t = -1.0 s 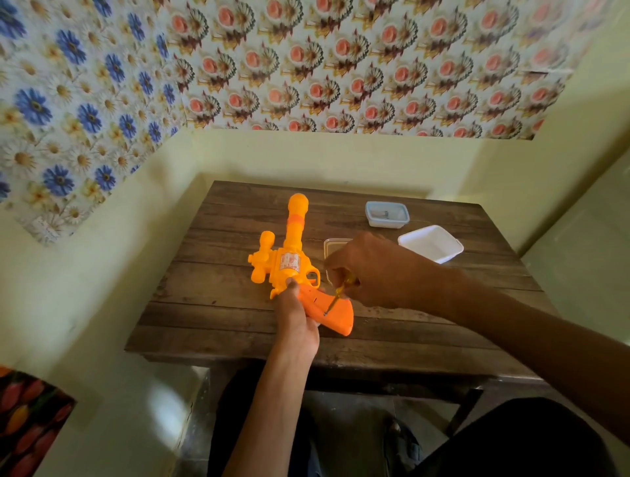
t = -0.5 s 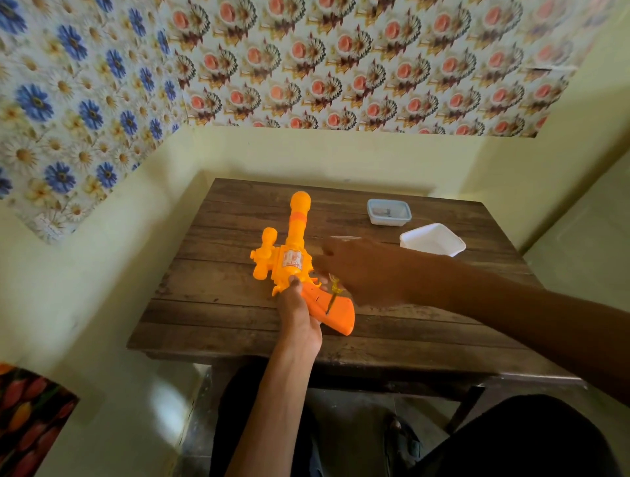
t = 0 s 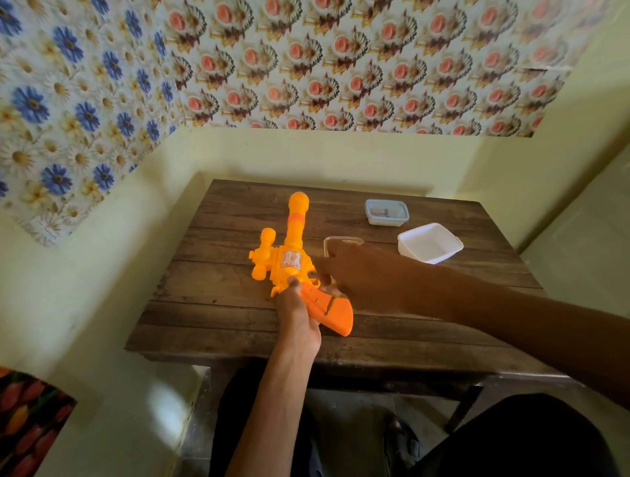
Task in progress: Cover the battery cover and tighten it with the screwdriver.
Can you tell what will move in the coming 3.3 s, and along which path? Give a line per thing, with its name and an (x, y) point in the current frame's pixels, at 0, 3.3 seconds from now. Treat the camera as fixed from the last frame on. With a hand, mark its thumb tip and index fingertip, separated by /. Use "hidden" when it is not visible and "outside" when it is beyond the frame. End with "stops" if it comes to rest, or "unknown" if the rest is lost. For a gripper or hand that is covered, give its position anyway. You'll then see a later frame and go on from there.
right hand: (331, 289)/(322, 279) (328, 277)/(336, 274)

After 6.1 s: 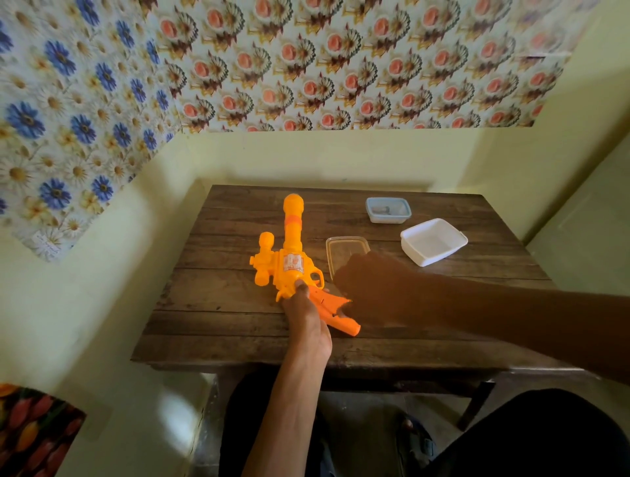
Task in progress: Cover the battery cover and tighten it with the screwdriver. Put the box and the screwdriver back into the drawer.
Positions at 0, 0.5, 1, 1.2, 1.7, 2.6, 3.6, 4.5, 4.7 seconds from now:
orange toy gun: (292, 269) (293, 268) (294, 267) (292, 268) (289, 267) (268, 271) (246, 275) stops
yellow screwdriver: hidden hidden (354, 305) (411, 269) (412, 279) (426, 281) stops
clear lid with orange rim: (346, 254) (346, 254) (346, 254) (346, 254) (346, 254) (346, 254) (461, 229) (449, 234) (484, 233)
white plastic container: (433, 242) (433, 242) (433, 242) (433, 242) (433, 242) (433, 242) (433, 242) (437, 246) (466, 241)

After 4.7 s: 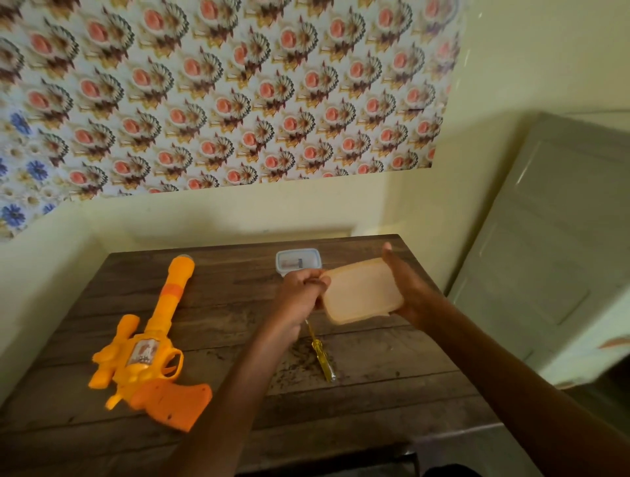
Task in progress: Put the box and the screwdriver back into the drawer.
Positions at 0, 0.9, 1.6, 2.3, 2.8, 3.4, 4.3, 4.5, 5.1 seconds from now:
yellow screwdriver: (321, 355) (321, 355) (327, 369) (278, 248) (283, 240) hidden hidden hidden hidden
clear lid with orange rim: (362, 290) (382, 296) (375, 302) (358, 272) (340, 256) (362, 192) (423, 32) outside outside
white plastic container: (362, 294) (383, 301) (374, 309) (358, 277) (339, 257) (362, 191) (423, 29) outside outside
small blue battery box: (298, 262) (298, 262) (298, 262) (301, 261) (302, 277) (287, 229) (280, 38) (333, 19) outside
left hand: (327, 277)/(331, 274) (347, 265)/(359, 289) (331, 327)/(305, 322) (304, 255)/(292, 262) (295, 262)/(283, 260) (280, 198)/(285, 212) outside outside outside
right hand: (384, 245)/(373, 269) (423, 267)/(411, 289) (400, 314)/(398, 319) (355, 276)/(383, 273) (334, 251)/(352, 252) (359, 179)/(364, 184) outside/(441, 37) outside outside

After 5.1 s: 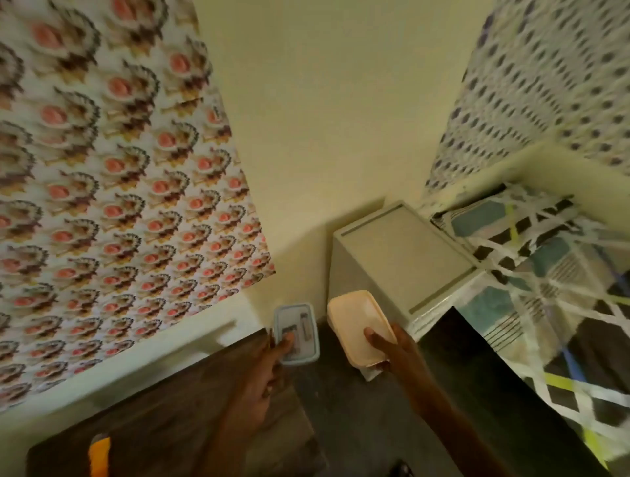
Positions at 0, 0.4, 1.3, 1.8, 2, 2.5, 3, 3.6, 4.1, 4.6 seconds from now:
yellow screwdriver: hidden (372, 278) (406, 276) (411, 276) (411, 276) (395, 276) (399, 275) (406, 280) stops
clear lid with orange rim: (361, 328) (446, 272) (454, 258) (445, 252) stops
white plastic container: (359, 330) (445, 275) (454, 259) (446, 254) stops
small blue battery box: (296, 333) (392, 276) (422, 269) stops
left hand: (292, 340)/(292, 335) (393, 282)/(393, 284) (422, 267)/(419, 277) (425, 269)/(421, 276) (426, 269)/(420, 276) (400, 279)/(395, 280) (407, 276)/(399, 278) (424, 289)/(417, 287) (449, 334)/(435, 326) (458, 350)/(440, 334)
right hand: (362, 332)/(373, 322) (454, 274)/(458, 267) (458, 258)/(464, 256) (451, 250)/(455, 249) (453, 248)/(457, 250) (460, 254)/(462, 244) (474, 257)/(474, 249) (487, 272)/(485, 267) (474, 303)/(461, 280) (479, 311)/(460, 280)

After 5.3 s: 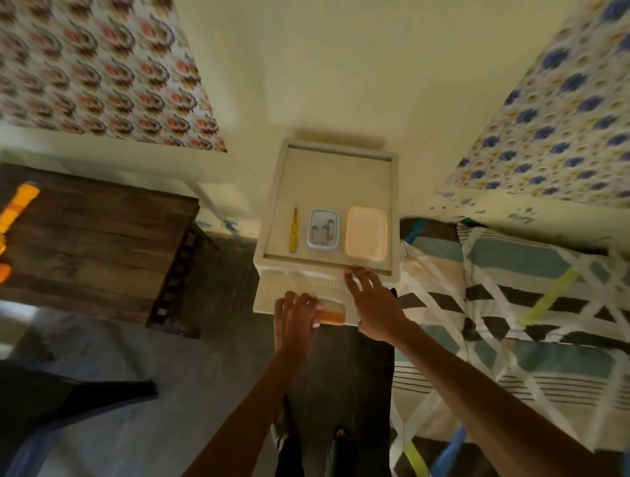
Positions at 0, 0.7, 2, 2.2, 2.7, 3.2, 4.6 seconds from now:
yellow screwdriver: (293, 231) (293, 231) (293, 231) (293, 231) (293, 231) (293, 231) (292, 288)
clear lid with orange rim: (367, 233) (367, 233) (337, 308) (336, 295) hidden hidden hidden
white plastic container: (367, 235) (367, 234) (338, 310) (336, 297) hidden hidden hidden
small blue battery box: (323, 229) (323, 229) (307, 302) (310, 290) (317, 292) hidden hidden
left hand: (317, 328)/(318, 312) (313, 234)/(304, 235) (297, 311)/(296, 308) (299, 291)/(297, 289) (305, 288)/(301, 290) (303, 258)/(305, 265) (290, 291)/(291, 294)
right hand: (353, 319)/(348, 268) (379, 245)/(390, 253) (349, 320)/(351, 319) (347, 298)/(348, 298) (352, 294)/(352, 296) (335, 286)/(336, 283) (332, 278)/(332, 263)

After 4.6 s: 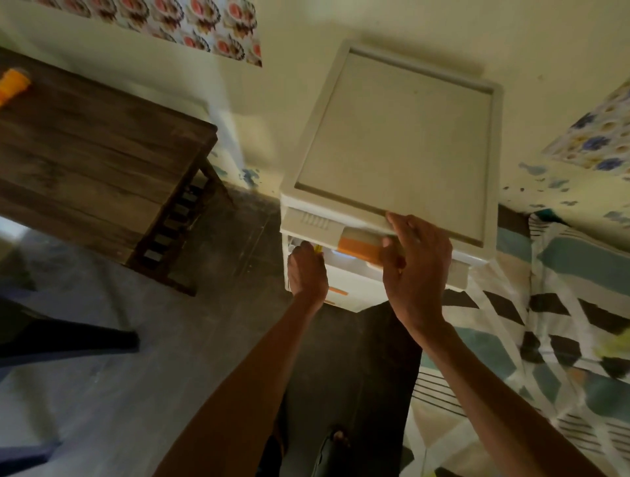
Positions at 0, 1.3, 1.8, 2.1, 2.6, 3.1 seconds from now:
white ribbed drawer flap with orange handle: (362, 246) (375, 249) (361, 306) (353, 286) (354, 251) (352, 254)
left hand: (316, 252)/(317, 257) (371, 277)/(372, 242) (345, 370)/(345, 352) (340, 326)/(336, 316) (335, 274)/(341, 265) (323, 302)/(349, 271)
right hand: (390, 236)/(394, 214) (411, 238)/(402, 214) (416, 243)/(404, 217) (385, 293)/(409, 226) (404, 239)/(402, 214) (403, 243)/(405, 216)

